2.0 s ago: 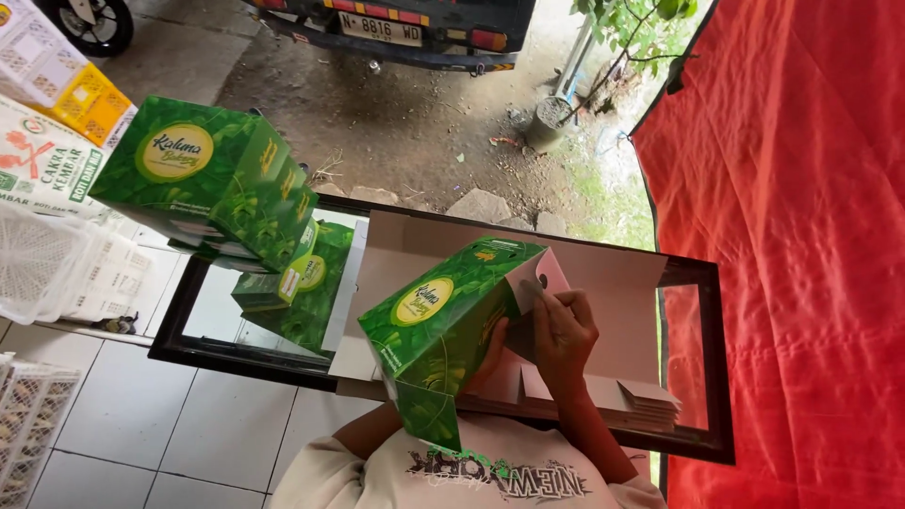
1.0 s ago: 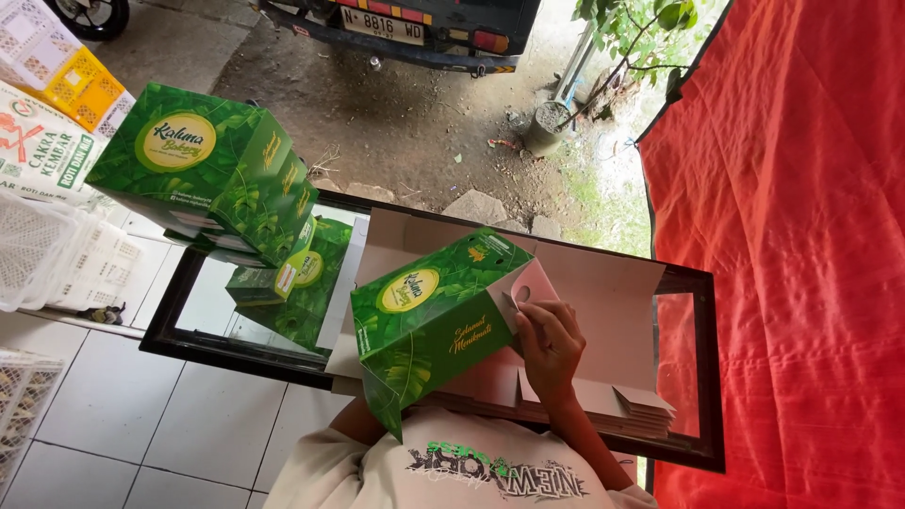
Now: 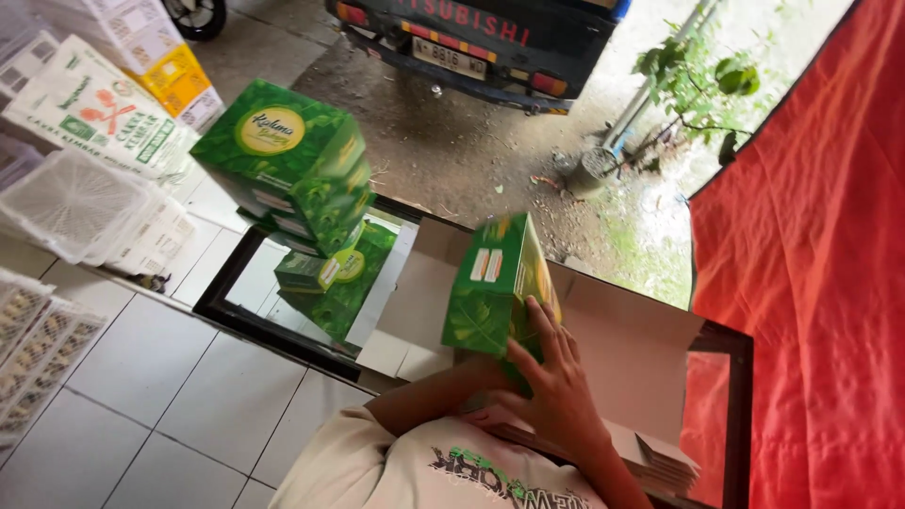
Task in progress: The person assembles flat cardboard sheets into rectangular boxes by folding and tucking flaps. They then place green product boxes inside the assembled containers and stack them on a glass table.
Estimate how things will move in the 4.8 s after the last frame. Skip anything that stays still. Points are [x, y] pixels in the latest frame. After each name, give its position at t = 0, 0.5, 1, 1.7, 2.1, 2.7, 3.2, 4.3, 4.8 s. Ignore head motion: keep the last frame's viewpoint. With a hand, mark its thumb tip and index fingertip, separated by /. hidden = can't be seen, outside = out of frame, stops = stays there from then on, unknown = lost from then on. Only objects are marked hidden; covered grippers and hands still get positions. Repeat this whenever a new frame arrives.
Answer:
green cardboard bakery box: [502, 297] [484, 315] [504, 322] [499, 332] [488, 334] [480, 338] [494, 340] [560, 332] [533, 358]
left hand: [466, 374]/[490, 363] [477, 346]/[492, 311] [468, 332]/[477, 314] [531, 362]/[530, 345] [529, 370]/[529, 350] [513, 372]/[516, 353] [527, 393]/[547, 369] [470, 313]/[470, 290] [396, 373]/[438, 338]
right hand: [488, 394]/[503, 336] [528, 354]/[517, 334] [580, 357]/[582, 343] [552, 354]/[560, 346] [550, 357]/[553, 345] [537, 381]/[545, 367] [529, 382]/[550, 363] [615, 367]/[604, 370] unknown

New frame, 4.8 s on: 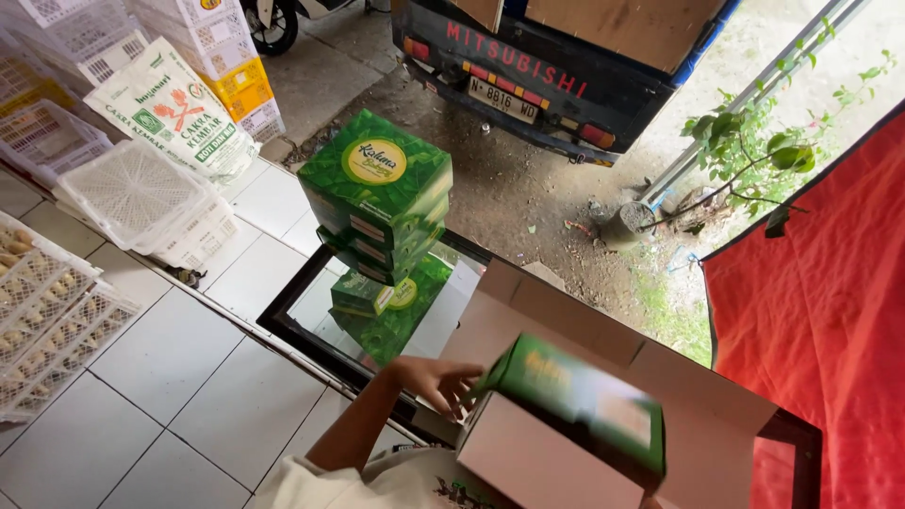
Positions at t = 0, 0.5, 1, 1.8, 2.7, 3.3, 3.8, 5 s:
green cardboard bakery box: [585, 419] [553, 458] [550, 416] [545, 410] [391, 170] [373, 153] stops
green cardboard bakery box: [615, 370] [615, 370] [615, 370] [615, 370] [615, 370] [615, 370] [615, 370] [697, 466]
left hand: [451, 413]/[492, 383] [432, 502]/[505, 374] [485, 463]/[524, 414] [495, 432]/[493, 369] [360, 187]/[357, 141] [295, 206]/[294, 158] [451, 371]/[443, 332] [485, 367]/[493, 344]

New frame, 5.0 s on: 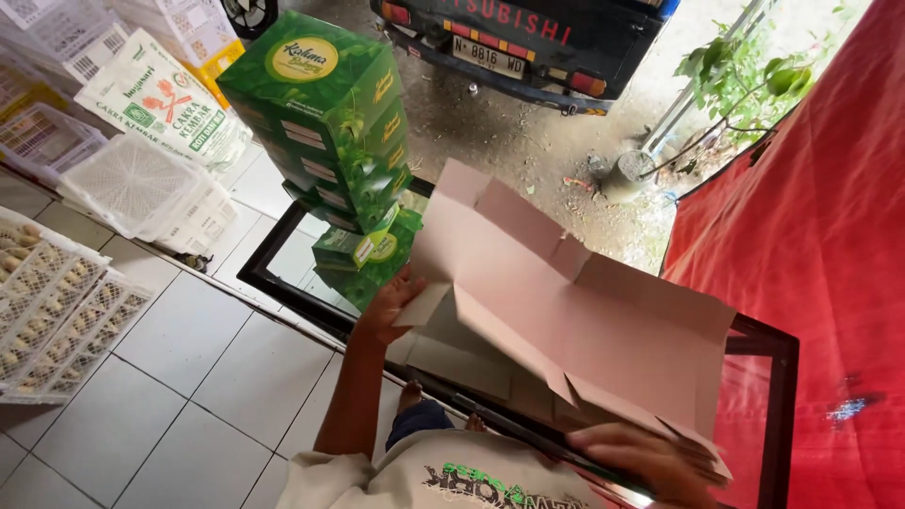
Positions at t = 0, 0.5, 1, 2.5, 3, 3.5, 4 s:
green cardboard bakery box: [573, 311] [541, 276] [533, 309] [482, 278] [464, 261] [450, 250] [458, 268]
left hand: [428, 284]/[438, 265] [383, 282]/[395, 251] [385, 320]/[388, 314] [464, 299]/[468, 292] [487, 302]/[488, 290] [480, 311]/[480, 299] [482, 323]/[489, 313]

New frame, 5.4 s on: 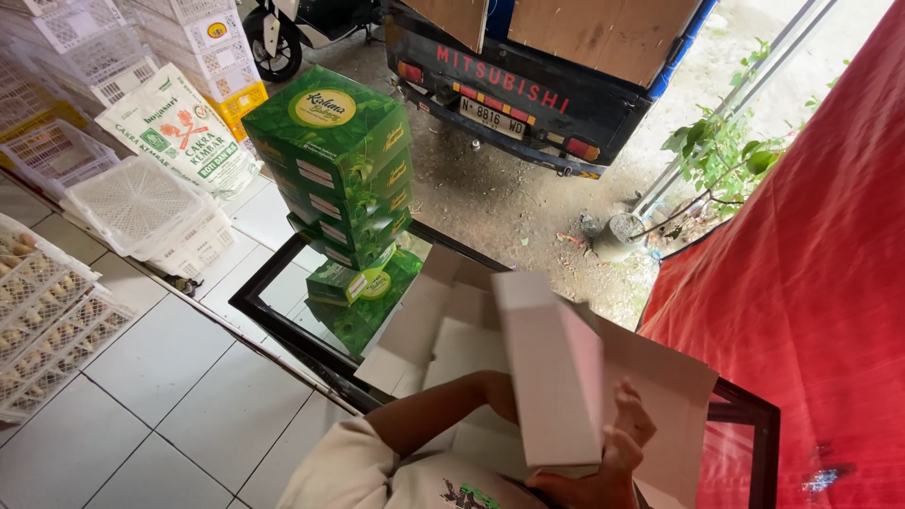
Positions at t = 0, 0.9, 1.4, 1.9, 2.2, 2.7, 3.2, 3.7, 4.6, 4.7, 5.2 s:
green cardboard bakery box: [530, 375] [621, 293] [544, 350] [527, 332] [533, 336] [527, 332] [536, 331] [505, 315] [470, 321] [475, 323] [485, 323]
left hand: [533, 364]/[566, 366] [544, 426]/[565, 427] [530, 504]/[509, 470] [487, 421]/[477, 419] [509, 459]/[518, 423] [523, 432]/[535, 417] [560, 435]/[571, 424] [550, 431]/[554, 427] [524, 443]/[537, 418] [527, 443]/[541, 415] [543, 439]/[557, 423]
right hand: [531, 456]/[567, 421] outside/[620, 447] [571, 437]/[568, 427] [523, 441]/[528, 432] [534, 426]/[559, 403] [548, 421]/[562, 403] [583, 427]/[583, 421] [560, 429]/[567, 417] [516, 481]/[514, 439] [516, 479]/[517, 440] [527, 470]/[534, 434]

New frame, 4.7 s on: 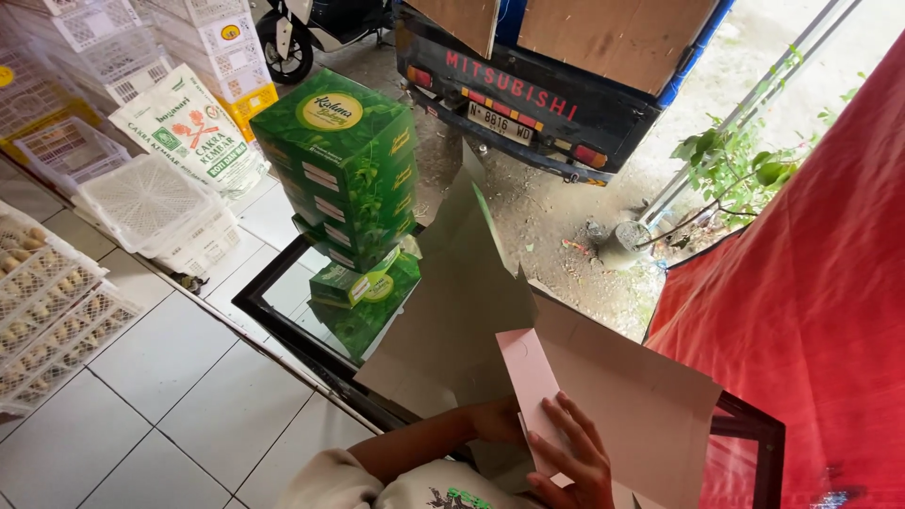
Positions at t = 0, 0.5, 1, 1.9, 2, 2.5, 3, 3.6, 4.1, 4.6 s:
green cardboard bakery box: [488, 318] [499, 319] [496, 357] [442, 341] [476, 372] [457, 397] [453, 361] [445, 342] [439, 340] [437, 339]
left hand: [537, 441]/[551, 414] [553, 438]/[568, 422] [465, 299]/[505, 309] [502, 377]/[512, 358] [499, 380]/[510, 362] [440, 369]/[455, 351] [397, 355]/[420, 340] [384, 335]/[415, 326] [379, 344]/[415, 338] [359, 344]/[405, 342]
right hand: [529, 473]/[530, 434] [539, 465]/[547, 429] outside/[539, 486] [605, 485]/[613, 446] [587, 450]/[604, 412] [568, 405]/[564, 394] [543, 362]/[545, 371] [542, 350]/[545, 361] [527, 362]/[534, 360] [536, 380]/[541, 372]

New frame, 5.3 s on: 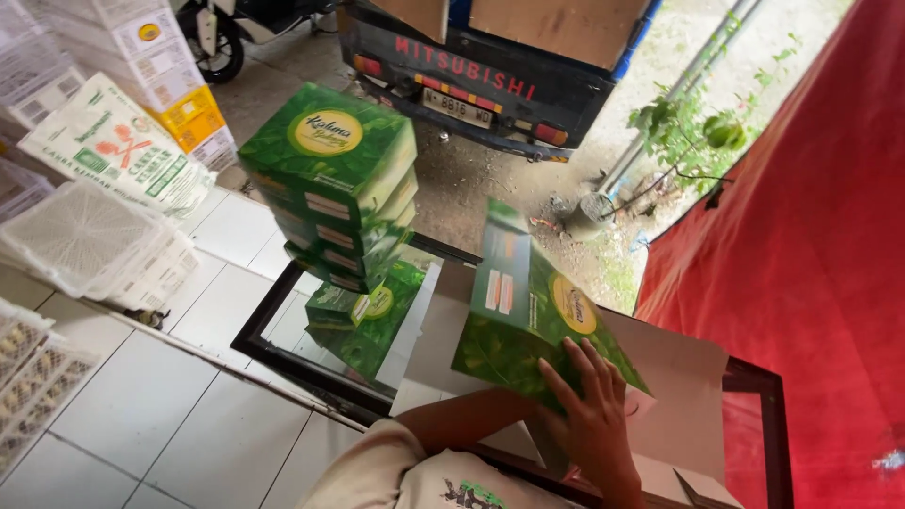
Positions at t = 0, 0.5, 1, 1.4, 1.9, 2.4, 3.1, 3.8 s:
green cardboard bakery box: [544, 325] [552, 344] [551, 349] [549, 346] [554, 356] [552, 362] [518, 364] [469, 381]
left hand: [528, 336]/[569, 339] [510, 351]/[511, 329] [525, 370]/[527, 362] [525, 376]/[529, 355] [546, 398]/[554, 382] [525, 405]/[531, 390] [482, 408]/[494, 397] [492, 411]/[508, 388]
right hand: [537, 414]/[543, 366] [576, 401]/[586, 373] [578, 400]/[587, 371] [571, 388]/[581, 367] [575, 399]/[585, 394] [550, 403]/[562, 400] [544, 440]/[556, 436] [520, 452]/[569, 422]

